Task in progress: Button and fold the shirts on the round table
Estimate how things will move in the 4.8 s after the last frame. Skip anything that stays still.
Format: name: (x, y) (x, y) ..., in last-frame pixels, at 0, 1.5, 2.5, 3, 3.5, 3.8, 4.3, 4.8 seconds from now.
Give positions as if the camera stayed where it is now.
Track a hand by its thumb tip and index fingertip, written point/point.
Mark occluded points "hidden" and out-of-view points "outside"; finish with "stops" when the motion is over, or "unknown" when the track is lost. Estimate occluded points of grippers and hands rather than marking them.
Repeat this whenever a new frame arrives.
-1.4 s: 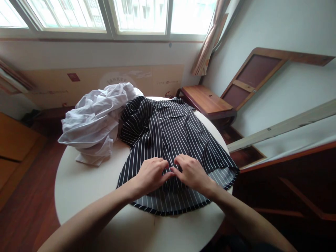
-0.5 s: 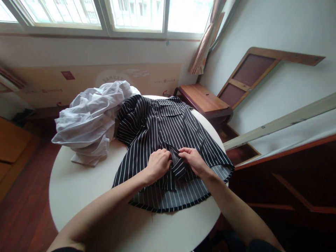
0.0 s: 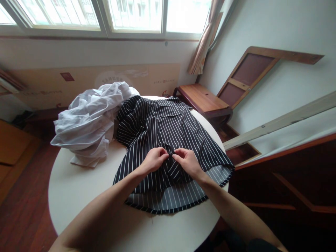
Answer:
black striped shirt: (167, 143) (166, 142) (165, 142) (165, 142) (166, 143) (166, 144) (166, 152) (167, 152)
left hand: (168, 154)/(167, 158) (168, 147)/(168, 155) (167, 149)/(167, 149) (165, 150)/(163, 149) (158, 148)/(158, 144) (160, 188)/(159, 180) (152, 209)/(147, 213) (129, 114)/(128, 110)
right hand: (172, 155)/(172, 154) (170, 156)/(165, 152) (169, 149)/(167, 151) (170, 151)/(169, 156) (174, 155)/(174, 154) (182, 179)/(178, 176) (196, 199)/(196, 205) (176, 123)/(174, 119)

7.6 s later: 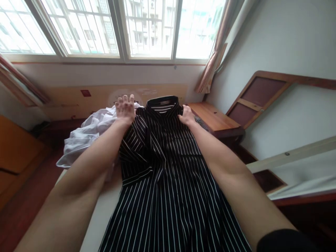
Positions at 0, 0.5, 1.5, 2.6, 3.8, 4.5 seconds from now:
black striped shirt: (169, 175) (175, 178) (173, 182) (176, 178) (178, 174) (178, 173)
left hand: (139, 106)/(135, 97) (147, 183)/(151, 168) (131, 136)/(148, 127) (141, 112)/(143, 112) (166, 155)/(164, 141) unknown
right hand: (173, 118)/(175, 109) (171, 154)/(170, 145) (143, 167)/(143, 154) (160, 163)/(159, 145) (181, 131)/(185, 126) (179, 124)/(179, 123)

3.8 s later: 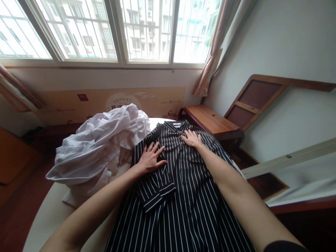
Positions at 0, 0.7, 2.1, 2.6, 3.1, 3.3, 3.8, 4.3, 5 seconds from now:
black striped shirt: (180, 182) (179, 181) hidden hidden (184, 185) stops
right hand: (181, 135)/(185, 131) (178, 129)/(179, 127) unknown

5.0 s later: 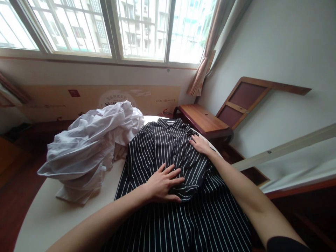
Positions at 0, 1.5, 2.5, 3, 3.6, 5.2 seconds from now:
black striped shirt: (175, 180) (176, 182) (177, 182) (176, 180) (175, 181) (182, 185)
left hand: (180, 204)/(185, 180) (178, 181)/(185, 177) (182, 201)/(188, 177) (182, 200)/(187, 177) (147, 142)/(141, 137) (156, 135)/(159, 134)
right hand: (190, 140)/(190, 137) (215, 164)/(216, 169) (203, 136)/(204, 128) (205, 128)/(202, 128) (181, 156)/(182, 145) outside

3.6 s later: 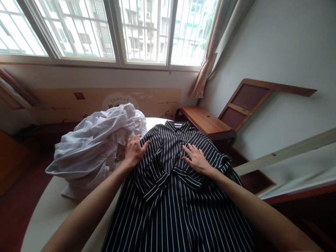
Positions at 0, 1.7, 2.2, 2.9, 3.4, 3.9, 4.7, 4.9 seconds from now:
black striped shirt: (176, 182) (182, 185) (185, 185) (187, 192) (185, 198) (183, 199) (181, 194) (181, 194)
left hand: (149, 143)/(143, 138) (158, 136)/(160, 135) (160, 143)/(159, 138) (157, 182)/(154, 181) outside outside outside (166, 244)/(175, 201)
right hand: (182, 157)/(183, 147) outside outside outside (154, 223)/(149, 214) (147, 180)/(147, 163) (167, 182)/(166, 166) (216, 181)/(220, 170)

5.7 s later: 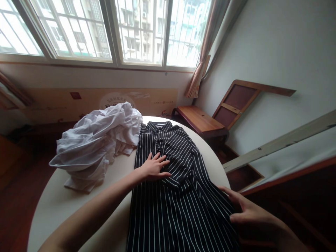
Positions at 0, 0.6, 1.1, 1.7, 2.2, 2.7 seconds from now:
black striped shirt: (171, 182) (163, 182) (159, 176) (161, 172) stops
left hand: (172, 176)/(170, 161) (184, 158)/(184, 159) (178, 205)/(178, 178) (167, 153)/(165, 151) (166, 134)/(167, 130) (170, 128)/(171, 126)
right hand: (234, 215)/(212, 188) outside/(167, 229) (172, 172)/(165, 171) (166, 134)/(169, 131) (170, 133)/(168, 129) (162, 134)/(161, 131)

